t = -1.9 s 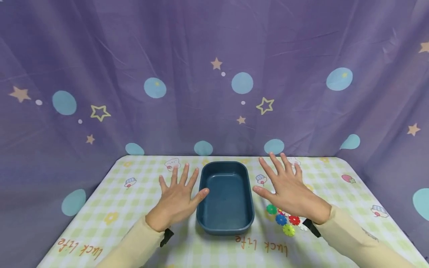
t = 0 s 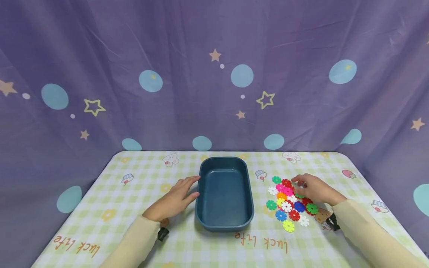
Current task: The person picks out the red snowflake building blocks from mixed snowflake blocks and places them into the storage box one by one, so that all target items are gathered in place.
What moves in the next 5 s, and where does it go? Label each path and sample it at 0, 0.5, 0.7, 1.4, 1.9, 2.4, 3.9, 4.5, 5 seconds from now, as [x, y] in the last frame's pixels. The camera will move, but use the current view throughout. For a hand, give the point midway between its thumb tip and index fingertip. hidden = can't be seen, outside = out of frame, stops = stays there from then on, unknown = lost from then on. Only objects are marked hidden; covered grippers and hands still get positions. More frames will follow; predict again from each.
red snowflake block: [286, 183] [286, 183] [282, 182] [248, 185] [233, 208] [232, 213] stops
right hand: [287, 187] [281, 184] [278, 181] [242, 186] [225, 207] [228, 211] [284, 190] [281, 192] [277, 193]

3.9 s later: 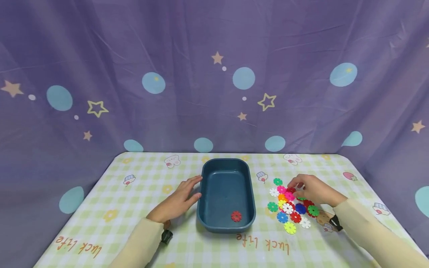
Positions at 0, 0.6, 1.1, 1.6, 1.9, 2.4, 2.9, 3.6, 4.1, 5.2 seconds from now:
red snowflake block: [291, 190] [291, 191] [291, 191] [287, 190] [277, 186] [241, 195] [234, 202] stops
right hand: [285, 191] [283, 193] [278, 194] [278, 192] [272, 188] [236, 196] [229, 201] [229, 190] [273, 179] [281, 189]

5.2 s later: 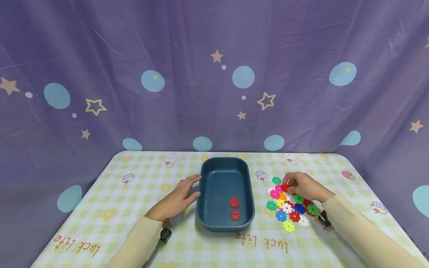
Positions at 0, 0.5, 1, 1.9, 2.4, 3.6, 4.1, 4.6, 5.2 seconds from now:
red snowflake block: [285, 187] [257, 180] [234, 188] stops
red snowflake block: [298, 194] [298, 194] [298, 194] [298, 194] hidden [300, 195] [284, 185] [248, 178] [232, 179]
right hand: [280, 188] [251, 182] [229, 188] [229, 189] [248, 177] [291, 197] [279, 186] [244, 179] [228, 178]

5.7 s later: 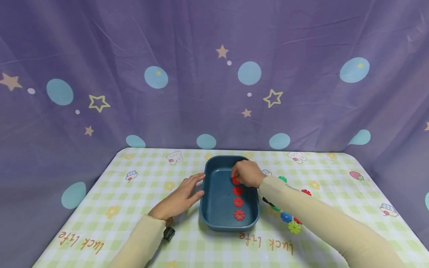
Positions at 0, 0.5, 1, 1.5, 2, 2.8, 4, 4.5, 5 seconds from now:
red snowflake block: [306, 193] [306, 193] [306, 193] [306, 193] [307, 191] [264, 173] [234, 173] stops
right hand: [230, 178] [237, 171] [285, 186] [298, 195] [298, 193] [259, 173] [231, 170] [231, 172] [248, 173]

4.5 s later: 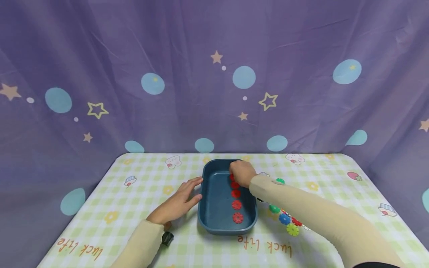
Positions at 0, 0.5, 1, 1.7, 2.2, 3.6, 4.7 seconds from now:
red snowflake block: [311, 207] [311, 207] [311, 207] [312, 203] [299, 192] [218, 219] [220, 218]
right hand: [229, 175] [245, 175] [285, 192] [307, 206] [292, 195] [212, 217] [294, 202]

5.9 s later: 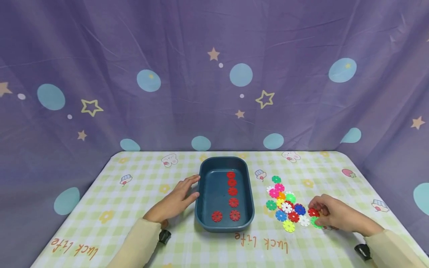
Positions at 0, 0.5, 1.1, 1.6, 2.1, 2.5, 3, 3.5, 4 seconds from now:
red snowflake block: [313, 212] [319, 214] [325, 216] [301, 199] [277, 180] [238, 192] [218, 203] stops
green snowflake block: [316, 222] [316, 221] [317, 219] [293, 203] stops
right hand: [306, 216] [309, 222] [311, 222] [291, 200] [271, 182] [232, 194] [213, 204] [209, 202] [248, 180]

